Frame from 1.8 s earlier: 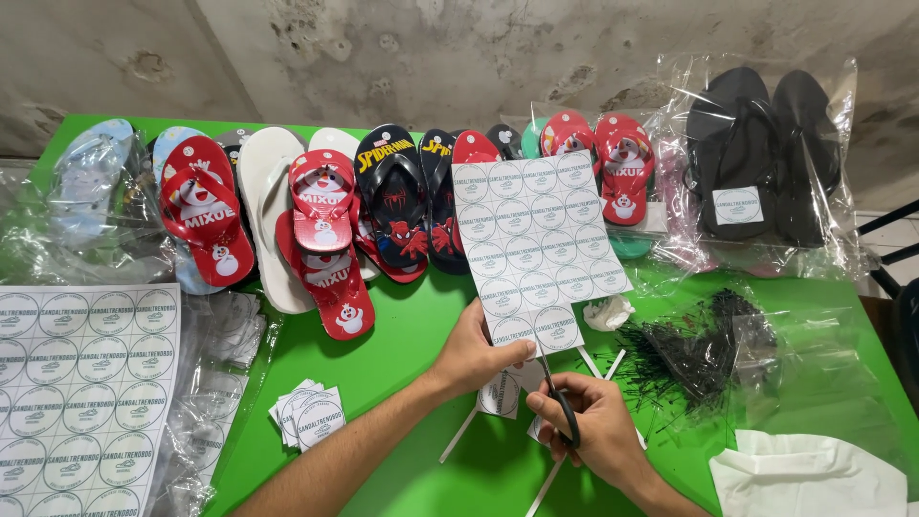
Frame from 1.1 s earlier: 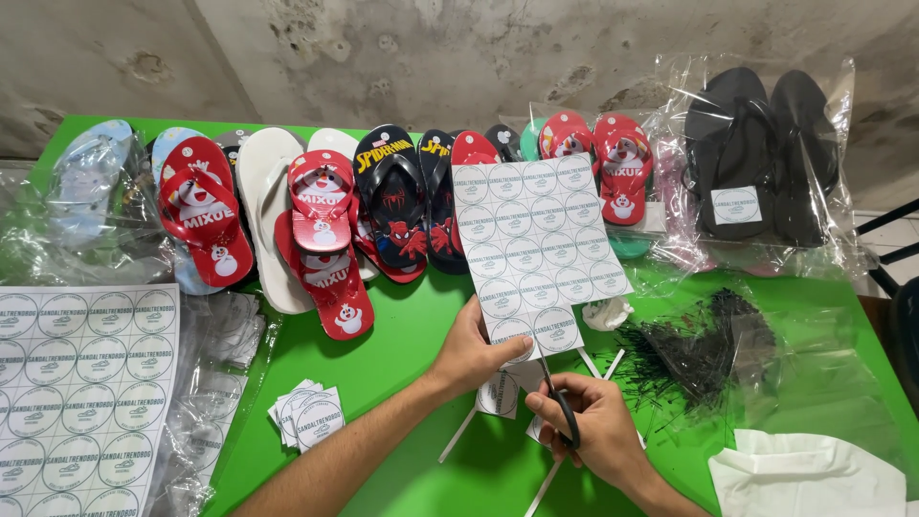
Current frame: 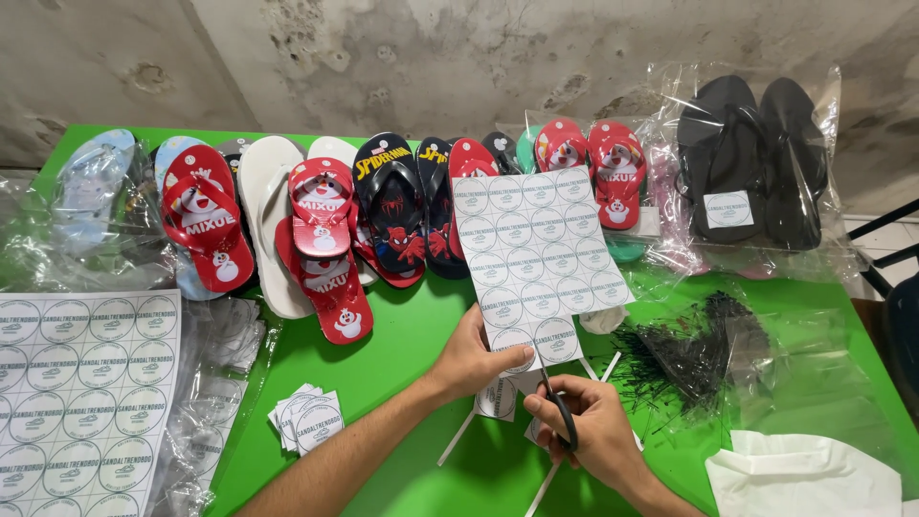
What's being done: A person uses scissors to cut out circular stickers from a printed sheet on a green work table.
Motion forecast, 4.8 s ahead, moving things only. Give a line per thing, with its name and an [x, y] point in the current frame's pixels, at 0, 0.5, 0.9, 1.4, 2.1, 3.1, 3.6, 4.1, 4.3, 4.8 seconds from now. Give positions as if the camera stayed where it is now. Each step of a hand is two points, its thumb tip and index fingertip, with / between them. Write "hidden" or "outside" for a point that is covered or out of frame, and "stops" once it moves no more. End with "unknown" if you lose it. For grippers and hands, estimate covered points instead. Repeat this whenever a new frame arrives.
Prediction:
printed sticker sheet: [537, 254] [538, 254] [541, 256] [531, 257] [535, 262] [541, 265] [547, 257] [555, 271] [550, 273] [541, 271]
black-handled scissors: [553, 396] [553, 397] [554, 396] [553, 397] [553, 397] [552, 396] [554, 394] [582, 377] [575, 382] [566, 389]
square-cut logo sticker: hidden hidden hidden hidden hidden hidden [512, 354] [528, 365] [534, 369] [524, 366]
left hand: [532, 351]/[522, 312] [532, 352]/[521, 313] [533, 354]/[521, 315] [527, 340]/[514, 306] [528, 346]/[517, 311] [528, 349]/[517, 308] [524, 339]/[518, 303] [536, 360]/[537, 335] [525, 350]/[528, 320] [518, 339]/[526, 330]
right hand: [525, 399]/[533, 411] [526, 400]/[534, 411] [526, 398]/[532, 409] [525, 399]/[535, 410] [525, 401]/[531, 411] [524, 398]/[530, 411] [526, 398]/[533, 405] [549, 388]/[558, 366] [542, 392]/[553, 372] [538, 396]/[552, 348]

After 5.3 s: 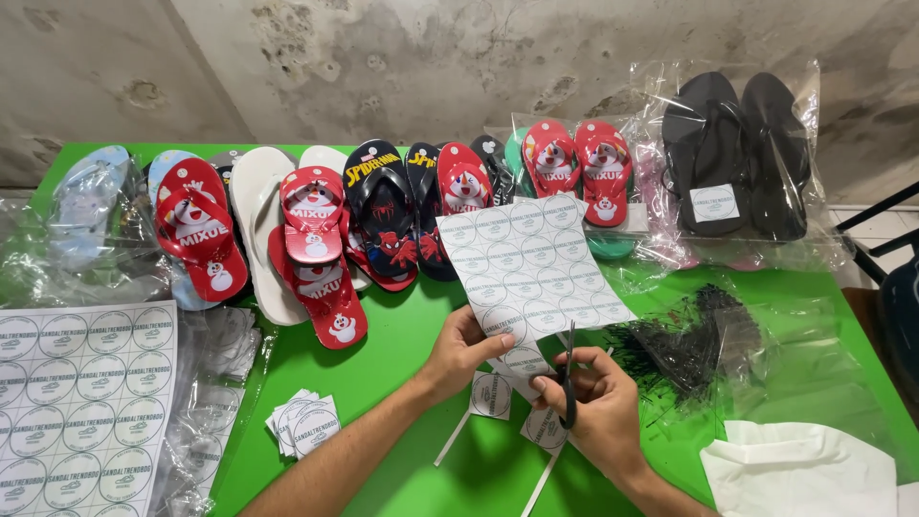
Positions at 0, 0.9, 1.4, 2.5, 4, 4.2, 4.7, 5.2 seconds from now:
printed sticker sheet: [530, 270] [516, 286] [470, 248] [444, 269] [442, 275] stops
black-handled scissors: [569, 378] [565, 374] [582, 357] [595, 354] [547, 383] stops
square-cut logo sticker: [523, 368] [520, 389] [532, 347] [543, 310] [554, 309] stops
left hand: [513, 338]/[515, 317] [503, 339]/[521, 324] [504, 326]/[478, 363] [503, 321]/[515, 333] [521, 330]/[528, 341] stops
right hand: [536, 387]/[555, 367] [534, 383]/[551, 366] [550, 368]/[566, 346] [567, 356]/[573, 346] [522, 391]/[526, 391] stops

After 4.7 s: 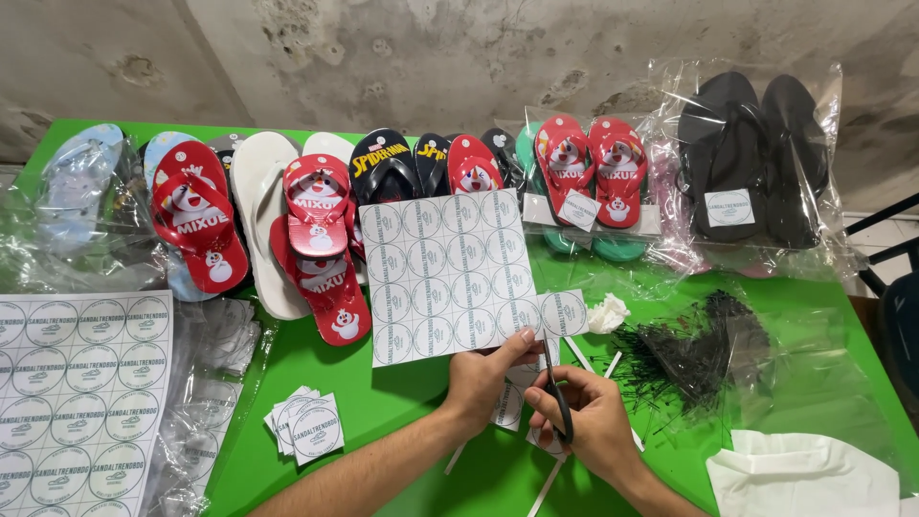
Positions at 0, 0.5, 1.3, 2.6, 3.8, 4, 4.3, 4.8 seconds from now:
square-cut logo sticker: [564, 313] [566, 313] [565, 313] [570, 320] [575, 325] stops
left hand: [532, 335]/[538, 346] [530, 334]/[538, 346] [526, 332]/[538, 355] [531, 340]/[545, 361] stops
right hand: [527, 393]/[533, 393] [530, 390]/[535, 393] [533, 388]/[535, 395] [537, 383]/[536, 390] stops

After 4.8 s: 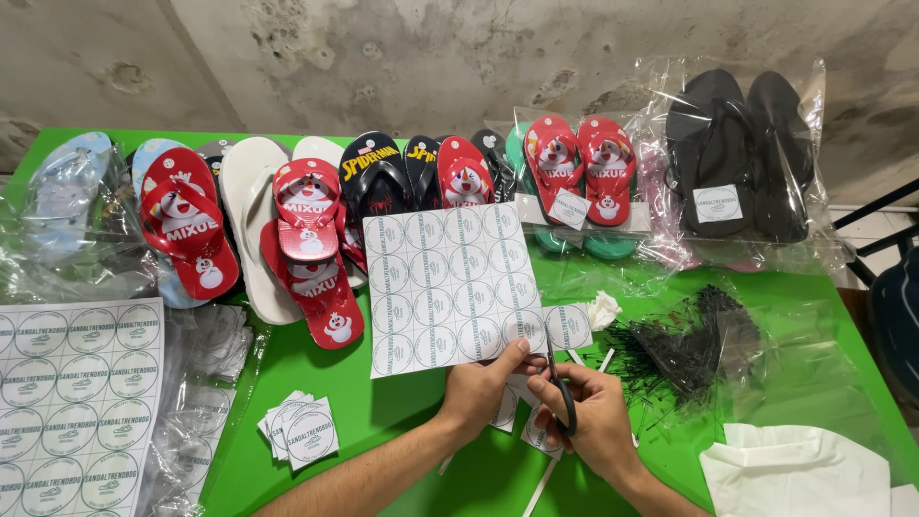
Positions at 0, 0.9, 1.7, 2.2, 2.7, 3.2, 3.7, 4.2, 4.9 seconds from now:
printed sticker sheet: [451, 289] [454, 290] [458, 293] [458, 295] [460, 295] [458, 293] [477, 291] [481, 284] [484, 289]
black-handled scissors: [556, 381] [557, 380] [558, 378] [559, 377] [559, 378] [559, 379] [585, 366] stops
left hand: [525, 345]/[538, 364] [525, 348]/[531, 366] [529, 351]/[533, 368] [531, 353]/[532, 371] [532, 354]/[530, 372] [525, 351]/[530, 366] [528, 356]/[538, 357] [495, 333]/[487, 377] [501, 341]/[479, 384]
right hand: [533, 379]/[530, 385] [533, 379]/[534, 387] [535, 377]/[530, 378] [535, 375]/[533, 383] [534, 374]/[535, 387] [534, 377]/[533, 378] [552, 369]/[564, 355] [558, 364]/[569, 349] [560, 368]/[571, 349]

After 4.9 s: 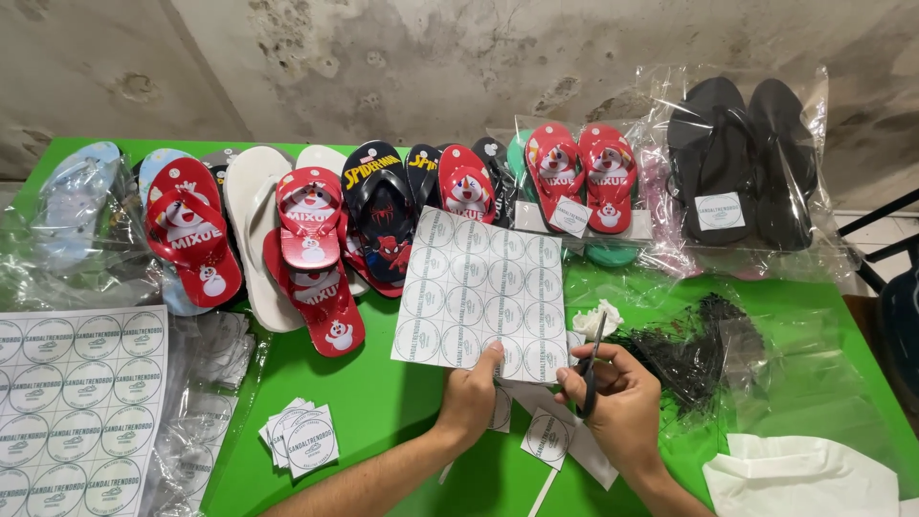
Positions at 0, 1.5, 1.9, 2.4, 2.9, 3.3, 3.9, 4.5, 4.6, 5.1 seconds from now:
printed sticker sheet: [484, 296] [444, 303] [444, 303] [443, 305] [444, 308] stops
black-handled scissors: [590, 371] [541, 407] stops
left hand: [500, 348]/[479, 391] [507, 347]/[517, 381] [508, 348]/[526, 383] [506, 346]/[523, 376] [504, 345]/[516, 369] [503, 344]/[521, 374] [508, 348]/[529, 379] [509, 352]/[528, 387] [510, 352]/[524, 388] [513, 356]/[522, 377]
right hand: [559, 375]/[570, 356] [516, 415]/[523, 421] stops

